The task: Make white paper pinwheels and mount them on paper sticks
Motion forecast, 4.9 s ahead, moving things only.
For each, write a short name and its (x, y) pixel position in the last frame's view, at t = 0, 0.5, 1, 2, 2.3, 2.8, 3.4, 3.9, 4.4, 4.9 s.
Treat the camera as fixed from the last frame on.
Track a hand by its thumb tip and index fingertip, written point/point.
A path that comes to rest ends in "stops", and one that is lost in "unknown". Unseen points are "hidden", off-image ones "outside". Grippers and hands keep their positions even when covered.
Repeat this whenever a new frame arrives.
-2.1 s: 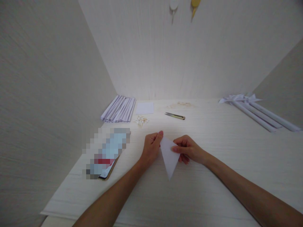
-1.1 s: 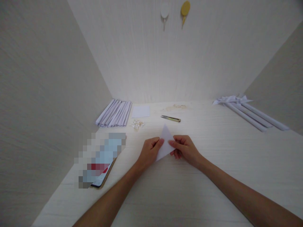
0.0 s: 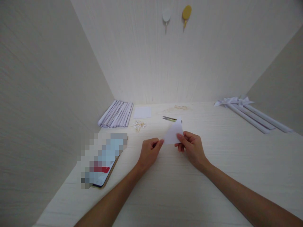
white paper square: (173, 134) (171, 137) (176, 149) (178, 139) (175, 137) (171, 133) stops
left hand: (164, 140)/(156, 150) (166, 136)/(162, 143) (170, 144)/(166, 150) (168, 144)/(160, 150) (159, 135)/(158, 136) (160, 135)/(153, 144) (156, 135)/(160, 132) (162, 143)/(165, 133) (164, 144)/(166, 135) (160, 135)/(160, 144)
right hand: (176, 134)/(178, 143) (173, 136)/(176, 143) (172, 138)/(176, 145) (179, 132)/(179, 133) (177, 132)/(179, 137) (173, 137)/(176, 143) (174, 136)/(179, 143) (174, 137)/(179, 143) (174, 137)/(182, 143) (170, 144)/(172, 147)

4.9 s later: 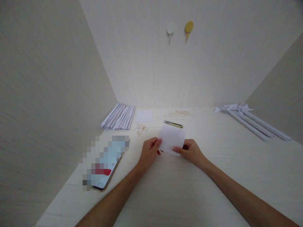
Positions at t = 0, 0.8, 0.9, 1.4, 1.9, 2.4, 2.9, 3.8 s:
white paper square: (171, 139) (175, 145) (175, 145) (170, 140) (171, 140) (171, 139) (172, 146) (178, 137)
left hand: (162, 139)/(162, 148) (166, 142)/(164, 149) (165, 141)/(163, 149) (162, 138)/(159, 146) (162, 139)/(159, 146) (163, 139)/(159, 147) (169, 149)/(170, 147) (163, 140)/(159, 144)
right hand: (171, 149)/(173, 151) (179, 140)/(178, 141) (181, 139)/(180, 139) (191, 134)/(194, 139) (186, 135)/(186, 138) (187, 133)/(185, 138) (174, 144)/(172, 145) (182, 135)/(179, 133)

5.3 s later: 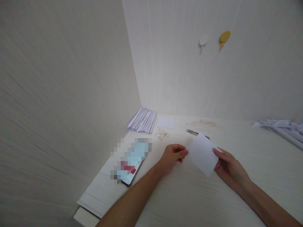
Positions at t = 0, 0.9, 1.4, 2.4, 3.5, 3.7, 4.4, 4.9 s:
white paper square: (203, 153) (202, 154) (195, 143) (196, 155) (190, 146) (189, 147) (193, 156) (195, 155)
left hand: (190, 151)/(186, 153) (185, 146)/(180, 149) (183, 142)/(182, 145) (188, 160)/(189, 149) (195, 154)/(177, 134) (191, 150)/(176, 134) (198, 155)/(184, 139) (199, 157)/(186, 136)
right hand: (211, 149)/(209, 152) (218, 152)/(219, 158) (207, 153)/(207, 155) (203, 159)/(201, 152) (198, 159)/(198, 162) (194, 165)/(194, 164) (196, 157)/(199, 160) (197, 157)/(195, 158)

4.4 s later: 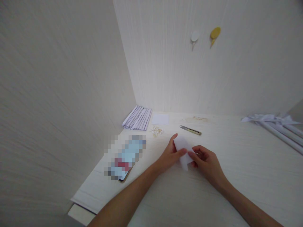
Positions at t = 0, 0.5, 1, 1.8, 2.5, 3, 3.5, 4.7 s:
left hand: (188, 149)/(177, 134) (189, 150)/(179, 132) (189, 153)/(187, 137) (187, 150)/(180, 134) unknown
right hand: (187, 151)/(190, 154) (188, 151)/(186, 152) (189, 151)/(184, 148) (188, 158)/(181, 149) (186, 154)/(189, 160) (188, 156)/(186, 162) (188, 153)/(183, 153) (191, 150)/(184, 147)

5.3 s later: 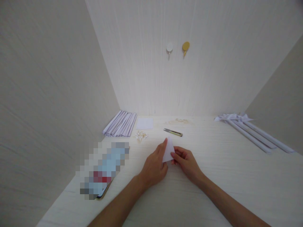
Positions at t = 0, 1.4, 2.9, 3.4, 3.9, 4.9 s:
white paper square: (169, 151) (170, 154) (164, 163) (163, 163) (162, 162) (163, 165)
left hand: (165, 163)/(166, 140) (171, 153)/(172, 151) (162, 146)/(160, 146) (160, 144)/(159, 145) (163, 145)/(164, 145) (167, 149)/(167, 148)
right hand: (169, 153)/(165, 151) (172, 151)/(172, 153) (169, 156)/(172, 158) (168, 157)/(172, 159) (168, 162)/(171, 165) (166, 164)/(173, 167)

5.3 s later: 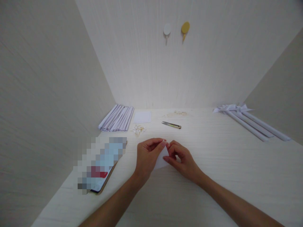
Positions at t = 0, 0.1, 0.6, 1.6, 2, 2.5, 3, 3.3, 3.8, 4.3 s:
white paper square: (162, 158) (162, 158) (162, 159) (165, 161) (166, 157) (169, 148) (169, 145) (166, 145) (160, 136) (160, 136)
left hand: (166, 142)/(166, 142) (166, 142)/(166, 142) (167, 143)/(167, 143) (172, 147)/(174, 149) (169, 146)/(169, 140) (168, 149)/(170, 145) (165, 149)/(168, 145) (162, 147)/(164, 143) (151, 135)/(145, 127) (146, 131)/(150, 128)
right hand: (164, 158)/(172, 160) (165, 158)/(172, 160) (164, 157)/(172, 161) (163, 157)/(169, 159) (164, 154)/(173, 161) (170, 145)/(173, 147) (176, 141)/(173, 140) (176, 141)/(173, 140) (170, 146)/(171, 146) (168, 148)/(172, 144)

